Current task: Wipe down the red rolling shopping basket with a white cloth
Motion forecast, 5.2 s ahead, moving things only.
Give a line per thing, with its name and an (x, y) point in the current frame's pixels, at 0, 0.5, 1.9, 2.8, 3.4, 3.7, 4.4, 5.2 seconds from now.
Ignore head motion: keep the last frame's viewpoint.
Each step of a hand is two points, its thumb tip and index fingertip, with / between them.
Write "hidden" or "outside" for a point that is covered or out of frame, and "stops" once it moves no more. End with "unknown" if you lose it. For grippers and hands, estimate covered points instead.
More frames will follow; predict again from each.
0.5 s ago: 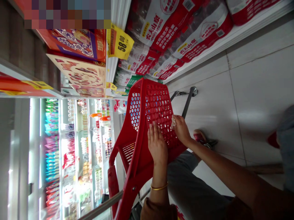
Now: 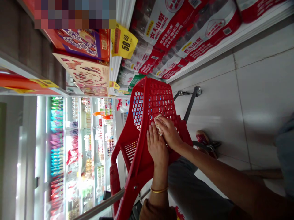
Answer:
red rolling shopping basket: (145, 141) (145, 141) (145, 140) (143, 140) (142, 139) (143, 139) (141, 140) (139, 150)
small white cloth: (158, 124) (171, 119) (160, 119) (167, 116) (157, 118) (161, 117) (148, 117) (154, 126)
left hand: (160, 136)/(158, 124) (159, 136)/(158, 125) (157, 137)/(157, 126) (157, 137)/(157, 126) (153, 138)/(152, 125) (152, 135)/(149, 123) (149, 127)/(143, 119) (153, 134)/(147, 127)
right hand: (159, 127)/(153, 119) (171, 123)/(167, 114) (160, 125)/(156, 116) (170, 122)/(165, 114) (158, 124)/(151, 118) (163, 123)/(157, 116) (149, 122)/(145, 115) (153, 131)/(152, 120)

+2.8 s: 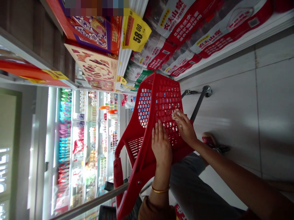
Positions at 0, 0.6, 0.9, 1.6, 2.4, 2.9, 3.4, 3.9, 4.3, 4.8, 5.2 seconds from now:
red rolling shopping basket: (149, 137) (149, 136) (149, 136) (148, 137) (144, 147) (143, 155) (144, 161) (140, 162) (142, 158) (145, 153) (147, 154)
small white cloth: (175, 115) (165, 116) (169, 115) (155, 114) (161, 124) (164, 132) (164, 137) (164, 135) (163, 134) (160, 129) (168, 130)
left hand: (163, 136)/(164, 124) (159, 136)/(159, 123) (159, 133)/(157, 120) (156, 124)/(150, 116) (160, 132)/(154, 124) (162, 141)/(157, 131) (165, 144)/(159, 135) (161, 147)/(156, 138) (163, 143)/(159, 132) stops
right hand: (178, 122)/(174, 112) (166, 122)/(159, 115) (171, 121)/(165, 113) (157, 120)/(153, 111) (160, 129)/(160, 118) (163, 139)/(163, 124) (164, 143)/(164, 128) (165, 146)/(160, 135) (168, 141)/(161, 134) (163, 138)/(156, 131) (169, 140)/(164, 134)

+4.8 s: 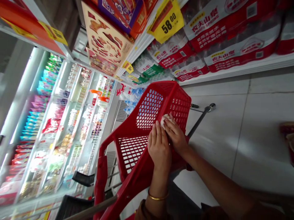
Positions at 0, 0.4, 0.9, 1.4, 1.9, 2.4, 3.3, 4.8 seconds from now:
small white cloth: (165, 121) (169, 125) (174, 127) (166, 123) (172, 126) (175, 131) (173, 123) (176, 122)
left hand: (163, 136)/(163, 123) (164, 135)/(162, 123) (164, 135)/(162, 124) (164, 132)/(163, 122) (165, 132)/(165, 121) (163, 133)/(164, 122) (168, 130)/(167, 118) (171, 133)/(171, 123)
right hand: (165, 130)/(160, 122) (169, 133)/(164, 127) (174, 134)/(171, 126) (167, 132)/(164, 123) (173, 133)/(169, 127) (175, 136)/(173, 131) (173, 133)/(170, 125) (173, 133)/(173, 123)

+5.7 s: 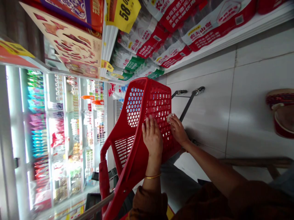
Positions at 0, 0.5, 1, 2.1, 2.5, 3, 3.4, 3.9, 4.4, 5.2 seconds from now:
small white cloth: (170, 119) (168, 118) (158, 114) (172, 114) (160, 114) (155, 111) (162, 112) (167, 111) (150, 111) (165, 113)
left hand: (156, 129)/(156, 118) (155, 128)/(155, 117) (155, 127)/(152, 116) (157, 127)/(156, 114) (154, 125)/(152, 114) (153, 124)/(150, 112) (152, 125)/(151, 113) (150, 126)/(149, 113) (147, 127)/(143, 115) (148, 125)/(144, 115)
right hand: (171, 124)/(168, 118) (168, 122)/(164, 118) (157, 122)/(152, 114) (172, 115)/(171, 108) (160, 117)/(155, 111) (154, 120)/(148, 113) (162, 117)/(158, 111) (168, 115)/(165, 107) (148, 120)/(143, 112) (164, 116)/(160, 111)

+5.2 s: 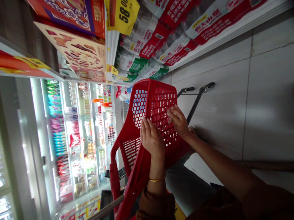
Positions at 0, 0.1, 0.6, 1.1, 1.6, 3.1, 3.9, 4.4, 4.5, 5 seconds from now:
red rolling shopping basket: (145, 142) (145, 142) (146, 141) (146, 142) (147, 142) (150, 138) (149, 138) (151, 139) (151, 139) (152, 141)
small white cloth: (170, 114) (172, 114) (152, 111) (162, 113) (170, 107) (163, 100) (167, 88) (161, 86) (163, 87) (166, 107)
left hand: (154, 127)/(149, 117) (154, 126)/(149, 117) (154, 127)/(150, 117) (152, 126)/(149, 117) (154, 115)/(147, 104) (157, 115)/(150, 106) (158, 117)/(150, 106) (155, 108)/(152, 95) stops
right hand: (171, 117)/(166, 112) (173, 117)/(168, 111) (152, 123)/(145, 116) (163, 119)/(157, 113) (173, 111)/(169, 102) (162, 114)/(156, 105) (170, 91)/(163, 84) (163, 92)/(156, 81) (162, 97)/(155, 88) (167, 116)/(162, 108)

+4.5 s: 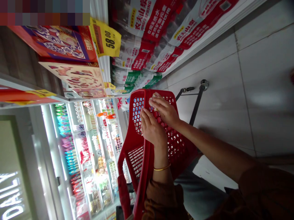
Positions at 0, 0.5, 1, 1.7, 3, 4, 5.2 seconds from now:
small white cloth: (154, 98) (160, 116) (161, 98) (164, 108) (163, 101) (158, 105) (150, 98)
left hand: (151, 118)/(145, 108) (152, 118)/(145, 109) (154, 119)/(148, 109) (156, 120)/(153, 109) (158, 121)/(156, 112) (156, 121)/(153, 112) (149, 117)/(141, 109)
right hand: (155, 108)/(147, 101) (163, 125)/(156, 119) (163, 105)/(156, 97) (166, 114)/(160, 107) (164, 104)/(158, 98) (161, 111)/(155, 103) (152, 104)/(145, 97)

